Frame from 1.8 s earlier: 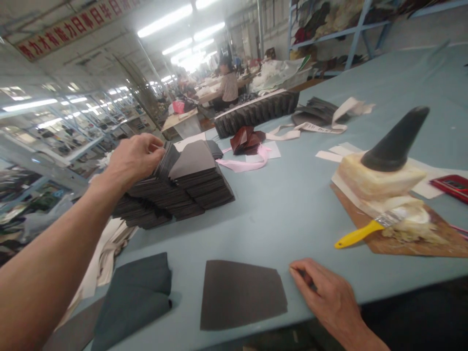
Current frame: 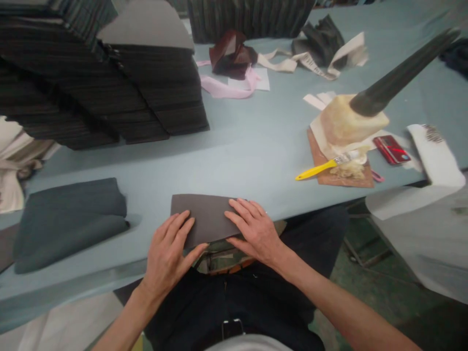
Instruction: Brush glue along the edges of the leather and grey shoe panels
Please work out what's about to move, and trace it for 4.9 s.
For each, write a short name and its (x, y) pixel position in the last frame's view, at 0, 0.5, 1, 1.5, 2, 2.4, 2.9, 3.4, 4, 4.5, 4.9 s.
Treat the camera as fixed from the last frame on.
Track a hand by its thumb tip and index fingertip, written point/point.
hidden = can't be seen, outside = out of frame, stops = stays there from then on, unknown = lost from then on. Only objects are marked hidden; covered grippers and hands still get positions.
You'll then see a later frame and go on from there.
grey shoe panel: (207, 218) (209, 242) (233, 196) (223, 241) (217, 193) (217, 193) (216, 198) (216, 197) (213, 202) (204, 187) (216, 202)
left hand: (201, 241)/(193, 221) (186, 268)/(201, 254) (215, 219)/(231, 203) unknown
right hand: (228, 235)/(226, 215) (234, 250)/(229, 245) (268, 203)/(251, 198) (265, 235)/(242, 229) (232, 236)/(229, 213) (213, 274)/(209, 245) (247, 245)/(240, 242) (225, 261)/(219, 245) (257, 234)/(253, 243) (244, 210)/(244, 206) (244, 194)/(250, 205)

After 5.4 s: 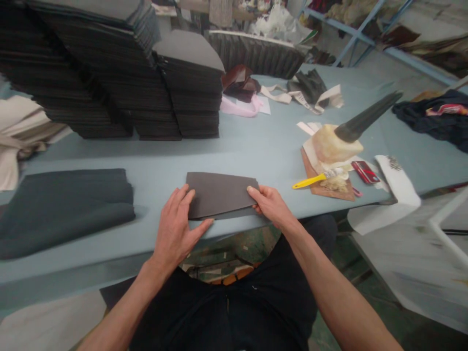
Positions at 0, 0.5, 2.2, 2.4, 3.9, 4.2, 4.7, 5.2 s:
grey shoe panel: (221, 194) (224, 198) (221, 175) stops
dark leather panel with red-brown face: (72, 209) (72, 209) (72, 209) (85, 206) (160, 229) (159, 228) (166, 226) (185, 218)
left hand: (208, 218)/(195, 191) (210, 218)/(194, 193) (146, 224)/(135, 212) (105, 226)/(106, 204) (185, 254)/(189, 260) (183, 258)/(192, 261) (186, 257)/(192, 260) (174, 256)/(160, 237)

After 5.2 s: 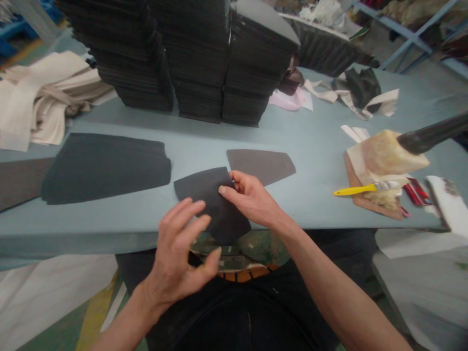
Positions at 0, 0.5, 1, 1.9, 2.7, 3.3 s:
dark leather panel with red-brown face: (214, 203) (232, 209) (247, 204) (271, 195) (271, 204) (275, 189)
left hand: (212, 239)/(209, 216) (221, 191)/(216, 159) (220, 183)/(208, 184) (233, 186)/(218, 194) (223, 208)/(230, 204) (242, 198)/(249, 175)
right hand: (219, 189)/(220, 191) (237, 198)/(243, 205) (265, 211)/(263, 214) (288, 199)/(295, 205) (307, 215)/(303, 211) (294, 199)/(297, 198)

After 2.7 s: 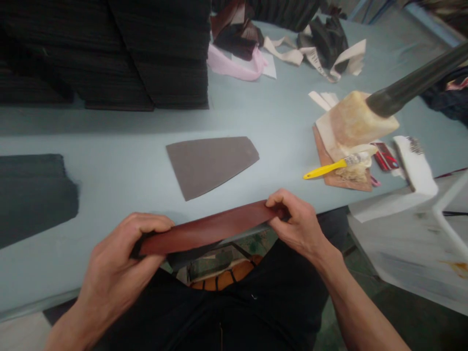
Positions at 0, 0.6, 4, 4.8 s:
dark leather panel with red-brown face: (211, 232) (210, 210) (204, 205) (204, 205)
yellow-handled glue brush: (336, 166) (336, 166) (432, 189) (352, 221)
left hand: (158, 240)/(167, 233) (184, 220)/(182, 190) unknown
right hand: (273, 214)/(268, 211) (258, 197)/(263, 193) outside/(427, 194) (371, 196)/(342, 211)

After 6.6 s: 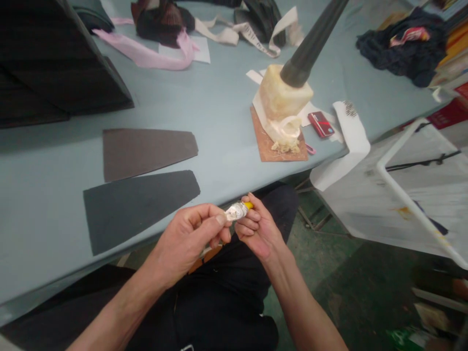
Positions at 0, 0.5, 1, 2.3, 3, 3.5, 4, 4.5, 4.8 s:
yellow-handled glue brush: (243, 208) (236, 214) (249, 208) (253, 215) (268, 203) (270, 197) (248, 172) (189, 134) (136, 101)
left hand: (229, 217)/(224, 239) (224, 221)/(217, 242) (210, 227)/(208, 243) (214, 237)/(215, 244) (201, 217)/(205, 237) (168, 234)/(157, 272) (113, 207)/(116, 212) (101, 168)/(108, 163) (102, 162)/(115, 154)
right hand: (244, 191)/(248, 202) (237, 197)/(239, 210) (259, 188)/(253, 204) (269, 198)/(263, 212) (282, 187)/(275, 199) (283, 181)/(272, 192) (261, 156)/(252, 170) (180, 119)/(191, 143) (114, 92)/(138, 117)

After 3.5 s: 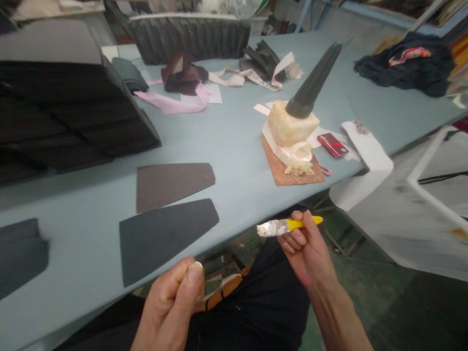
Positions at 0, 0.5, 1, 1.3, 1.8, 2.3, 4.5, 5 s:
yellow-handled glue brush: (290, 225) (266, 201) (212, 172) (169, 148) (136, 139) (125, 147) (193, 140) (210, 145)
left hand: (194, 267)/(183, 309) (148, 240)/(148, 244) (136, 202)/(141, 196) (135, 195)/(146, 187) (138, 191)/(151, 192) (142, 195)/(153, 190) unknown
right hand: (302, 210)/(292, 219) (277, 186)/(268, 198) (204, 161)/(212, 177) (154, 144)/(169, 159) (122, 147)/(133, 155) (106, 155)/(125, 162) (174, 151)/(187, 155) (192, 153)/(204, 158)

